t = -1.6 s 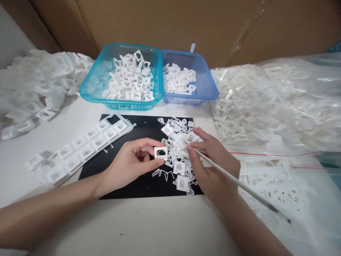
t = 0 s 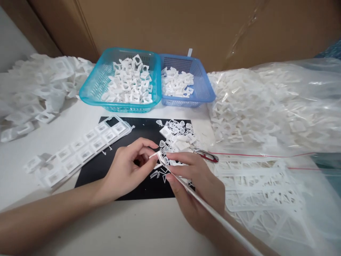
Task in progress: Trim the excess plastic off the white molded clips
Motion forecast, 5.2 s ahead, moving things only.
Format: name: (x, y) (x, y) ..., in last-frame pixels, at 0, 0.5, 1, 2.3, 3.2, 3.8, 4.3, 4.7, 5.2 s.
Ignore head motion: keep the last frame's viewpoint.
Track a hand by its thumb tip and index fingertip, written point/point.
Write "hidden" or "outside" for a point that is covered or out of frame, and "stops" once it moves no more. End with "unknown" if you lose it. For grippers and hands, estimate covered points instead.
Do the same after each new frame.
long white-handled craft knife: (212, 212) (197, 215) (190, 216) (194, 214) (175, 218) (214, 201) (238, 200) (217, 171) (219, 184)
white square plastic clip: (159, 157) (156, 160) (155, 159) (155, 163) (156, 165) (157, 154) (160, 159) (155, 157) (155, 158)
left hand: (156, 155)/(155, 149) (153, 161)/(152, 161) (155, 163)/(153, 159) (149, 157)/(151, 157) (152, 156)/(155, 157) (152, 151)/(160, 146) (162, 160)/(154, 157) (163, 157)/(157, 146) (162, 159)/(160, 156)
right hand: (174, 172)/(169, 172) (167, 170)/(161, 175) (165, 171)/(157, 169) (163, 175)/(158, 173) (160, 173)/(153, 170) (190, 153)/(185, 143) (183, 163)/(176, 156) (175, 162)/(173, 165) (173, 164)/(169, 166)

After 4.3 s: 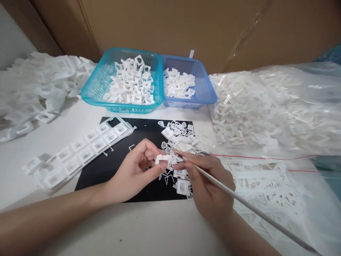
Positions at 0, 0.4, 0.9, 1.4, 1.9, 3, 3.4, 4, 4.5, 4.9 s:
long white-handled craft knife: (244, 203) (222, 174) (224, 187) (229, 200) (237, 191) (264, 192) (234, 205) (242, 199) (231, 199) (222, 210)
white square plastic clip: (163, 161) (158, 158) (158, 160) (158, 165) (158, 160) hidden hidden hidden hidden hidden
white square plastic clip: (180, 173) (180, 173) (180, 173) (180, 173) (180, 173) (181, 163) (174, 162) (171, 157) stops
left hand: (165, 162)/(157, 158) (165, 159)/(159, 148) (165, 160)/(163, 157) (165, 164)/(159, 163) (165, 161)/(161, 159) (176, 167)/(184, 157) (173, 171)/(178, 159) (172, 167)/(173, 157) (172, 164)/(172, 152) (170, 165)/(173, 154)
right hand: (187, 165)/(180, 158) (178, 164)/(177, 167) (177, 166)/(172, 168) (183, 162)/(175, 159) (184, 159)/(182, 162) (199, 162)/(198, 166) (183, 168)/(181, 169) (202, 154)/(196, 148) (185, 165)/(182, 169) (179, 163)/(176, 171)

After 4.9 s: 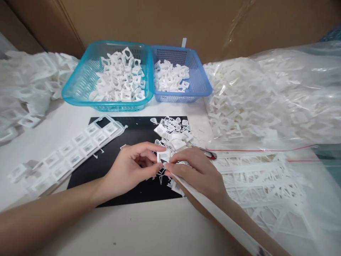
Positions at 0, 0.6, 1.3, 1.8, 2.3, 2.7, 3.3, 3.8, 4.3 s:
long white-handled craft knife: (214, 211) (199, 218) (264, 192) (254, 175) (264, 168) (269, 173) (254, 199) (233, 186) (268, 196)
white square plastic clip: hidden hidden hidden hidden hidden (183, 140) (165, 165) (163, 158) (164, 161)
left hand: (162, 165)/(165, 152) (164, 168)/(166, 154) (165, 170)/(169, 155) (109, 91)/(103, 68) (174, 138)/(191, 137) (183, 143)/(181, 142) (162, 172)/(172, 150) (163, 167)/(168, 149) (163, 168)/(169, 152)
right hand: (170, 163)/(168, 171) (165, 166)/(162, 170) (195, 153)/(191, 152) (192, 153)/(189, 156) (204, 145)/(203, 149) (207, 148)/(206, 153) (182, 176)/(182, 181) (174, 175)/(174, 178) (193, 156)/(189, 157)

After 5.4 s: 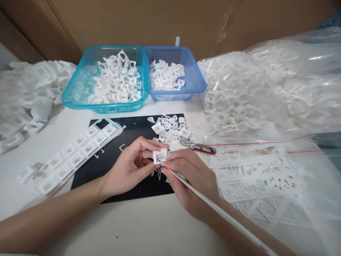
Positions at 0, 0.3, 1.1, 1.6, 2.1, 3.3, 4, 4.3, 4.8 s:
long white-handled craft knife: (217, 209) (202, 211) (207, 211) (189, 215) (228, 210) (203, 206) (197, 211) (195, 213) (224, 199)
white square plastic clip: (160, 156) (160, 156) (159, 159) (158, 157) (156, 156) (156, 159) (157, 163) (156, 156) (157, 155)
left hand: (157, 163)/(158, 154) (156, 163)/(157, 154) (158, 165)/(159, 158) (159, 164)/(159, 157) (159, 164)/(157, 153) (155, 151)/(160, 142) (155, 156)/(162, 147) (151, 151)/(155, 142) (159, 151)/(161, 145)
right hand: (170, 166)/(165, 172) (170, 167)/(163, 173) (168, 170)/(162, 174) (164, 169)/(156, 171) (190, 151)/(181, 149) (163, 162)/(157, 165) unknown

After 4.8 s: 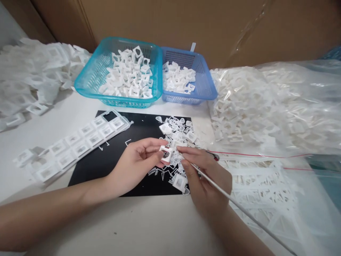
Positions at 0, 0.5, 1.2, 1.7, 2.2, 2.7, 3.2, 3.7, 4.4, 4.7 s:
long white-handled craft knife: (237, 205) (222, 209) (187, 222) (238, 208) (221, 206) (228, 183) (218, 187) (195, 207) (237, 203) (257, 184)
left hand: (169, 151)/(170, 146) (169, 152)/(173, 147) (168, 154)/(175, 152) (166, 149)/(167, 144) (171, 152)/(174, 147) (166, 150)/(172, 150) (166, 151)/(172, 150) (166, 154)/(174, 150) (162, 145)/(161, 138) (167, 151)/(164, 144)
right hand: (185, 162)/(180, 159) (175, 165)/(168, 166) (171, 168)/(160, 166) (186, 160)/(182, 157) (176, 164)/(168, 162) (177, 160)/(174, 162) (175, 161)/(169, 160) (171, 165)/(165, 164) (206, 152)/(197, 148) (194, 152)/(191, 152)

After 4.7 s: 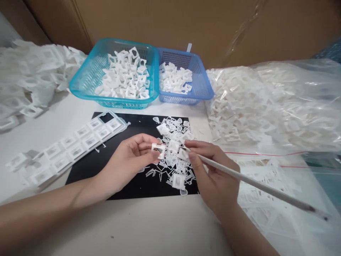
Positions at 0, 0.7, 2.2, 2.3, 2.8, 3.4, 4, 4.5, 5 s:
long white-handled craft knife: (253, 183) (237, 201) (247, 182) (247, 180) (244, 202) (224, 205) (219, 212) (200, 221) (229, 206)
white square plastic clip: (163, 129) (163, 129) (160, 132) (161, 132) (161, 152) (162, 164) (161, 167) (161, 166) (156, 152)
left hand: (164, 152)/(161, 145) (167, 160)/(162, 150) (160, 137)/(164, 127) (160, 135)/(164, 130) (161, 158)/(161, 154) (161, 178)/(163, 157) (158, 175)/(164, 150) (159, 175)/(163, 151) (157, 159)/(153, 140)
right hand: (191, 152)/(188, 152) (177, 168)/(173, 166) (192, 154)/(190, 154) (192, 153)/(189, 154) (180, 166)/(179, 167) (172, 171)/(169, 171) (169, 171)/(165, 174) (172, 173)/(160, 172) (189, 157)/(182, 154)

